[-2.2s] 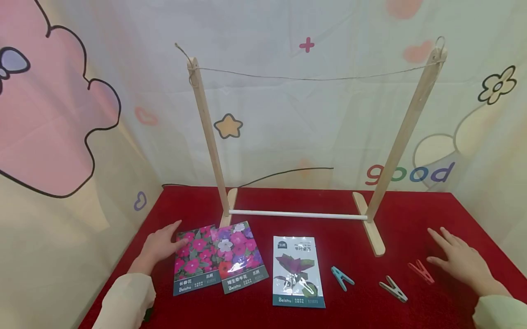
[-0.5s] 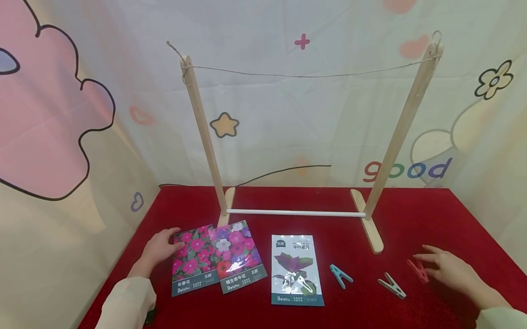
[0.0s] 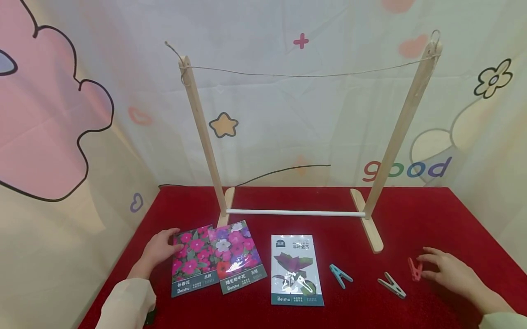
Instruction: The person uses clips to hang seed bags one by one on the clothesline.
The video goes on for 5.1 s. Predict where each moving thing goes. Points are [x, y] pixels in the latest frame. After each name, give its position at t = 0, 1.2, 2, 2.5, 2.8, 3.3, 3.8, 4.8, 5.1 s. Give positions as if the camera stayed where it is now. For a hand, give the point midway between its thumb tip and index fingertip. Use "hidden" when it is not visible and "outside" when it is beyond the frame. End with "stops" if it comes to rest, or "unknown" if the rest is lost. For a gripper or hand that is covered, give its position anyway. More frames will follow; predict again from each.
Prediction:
seed packet with magenta flowers and green leaves: [194, 260] [194, 260] [192, 259] [189, 257] [186, 256] [182, 251] [184, 243] [197, 230] [200, 224]
red clothespin: [415, 270] [412, 269] [406, 260] [402, 254] [399, 248] [396, 239] [394, 225] [388, 204] [385, 196]
left hand: [190, 233] [186, 232] [184, 229] [180, 226] [177, 223] [173, 217] [175, 208] [186, 195] [188, 191]
right hand: [411, 261] [406, 261] [404, 254] [399, 246] [396, 242] [393, 233] [393, 220] [386, 197] [383, 191]

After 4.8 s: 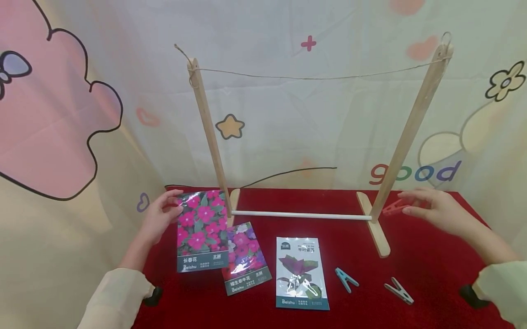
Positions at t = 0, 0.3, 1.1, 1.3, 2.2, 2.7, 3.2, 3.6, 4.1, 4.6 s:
seed packet with magenta flowers and green leaves: [203, 230] [206, 225] [209, 210] [209, 208] [212, 193] [215, 184] [220, 176] [224, 171] [226, 160] [229, 155]
red clothespin: [396, 207] [393, 200] [383, 176] [382, 172] [372, 155] [363, 143] [352, 132] [345, 122] [333, 108] [325, 96]
left hand: [192, 195] [194, 191] [195, 176] [196, 173] [196, 159] [198, 150] [201, 142] [204, 137] [206, 129] [208, 124]
right hand: [393, 201] [390, 194] [384, 173] [382, 167] [373, 151] [364, 138] [354, 129] [347, 119] [337, 106] [329, 96]

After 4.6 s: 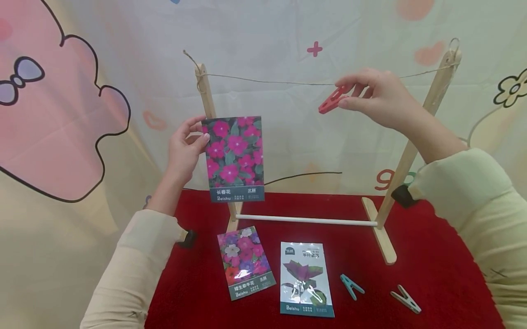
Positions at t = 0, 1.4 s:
seed packet with magenta flowers and green leaves: [235, 159] [241, 140]
red clothespin: [332, 101] [307, 75]
left hand: [215, 128] [217, 110]
right hand: [335, 101] [309, 75]

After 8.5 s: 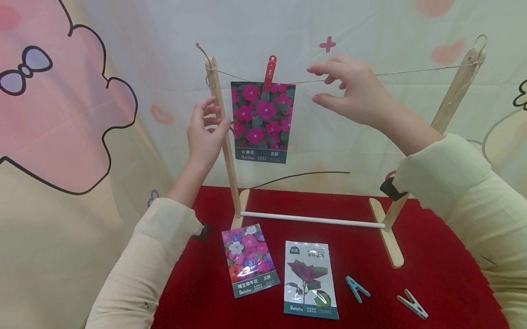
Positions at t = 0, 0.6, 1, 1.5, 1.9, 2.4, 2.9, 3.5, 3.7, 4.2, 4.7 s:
left hand: [228, 111] [228, 118] [227, 124] [227, 133] [225, 139] [225, 145] [225, 150] [226, 160] [225, 164] [224, 175] [224, 186]
right hand: [310, 89] [318, 104] [322, 115] [327, 132] [329, 144] [331, 157] [334, 166] [337, 180] [337, 185] [338, 199] [340, 209]

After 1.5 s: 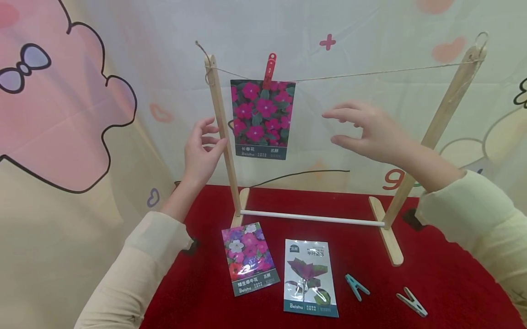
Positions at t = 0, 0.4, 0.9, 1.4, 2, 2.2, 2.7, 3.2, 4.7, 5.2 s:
left hand: [226, 131] [225, 137] [224, 144] [225, 149] [226, 158] [225, 163] [224, 174] [224, 184] [223, 210] [226, 218]
right hand: [326, 130] [329, 143] [331, 156] [334, 164] [337, 178] [337, 183] [338, 197] [340, 208] [344, 237] [346, 246]

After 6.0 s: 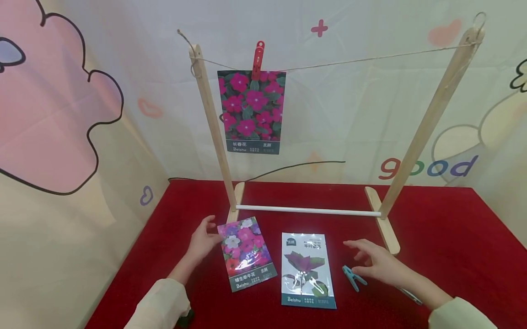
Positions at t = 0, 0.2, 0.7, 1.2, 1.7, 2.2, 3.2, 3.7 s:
blue clothespin: [352, 277] [352, 277] [351, 277] [353, 277] [354, 277] [354, 277] [353, 271] [351, 265]
right hand: [344, 250] [345, 253] [348, 259] [349, 266] [351, 272] [355, 277] [354, 266] [353, 258]

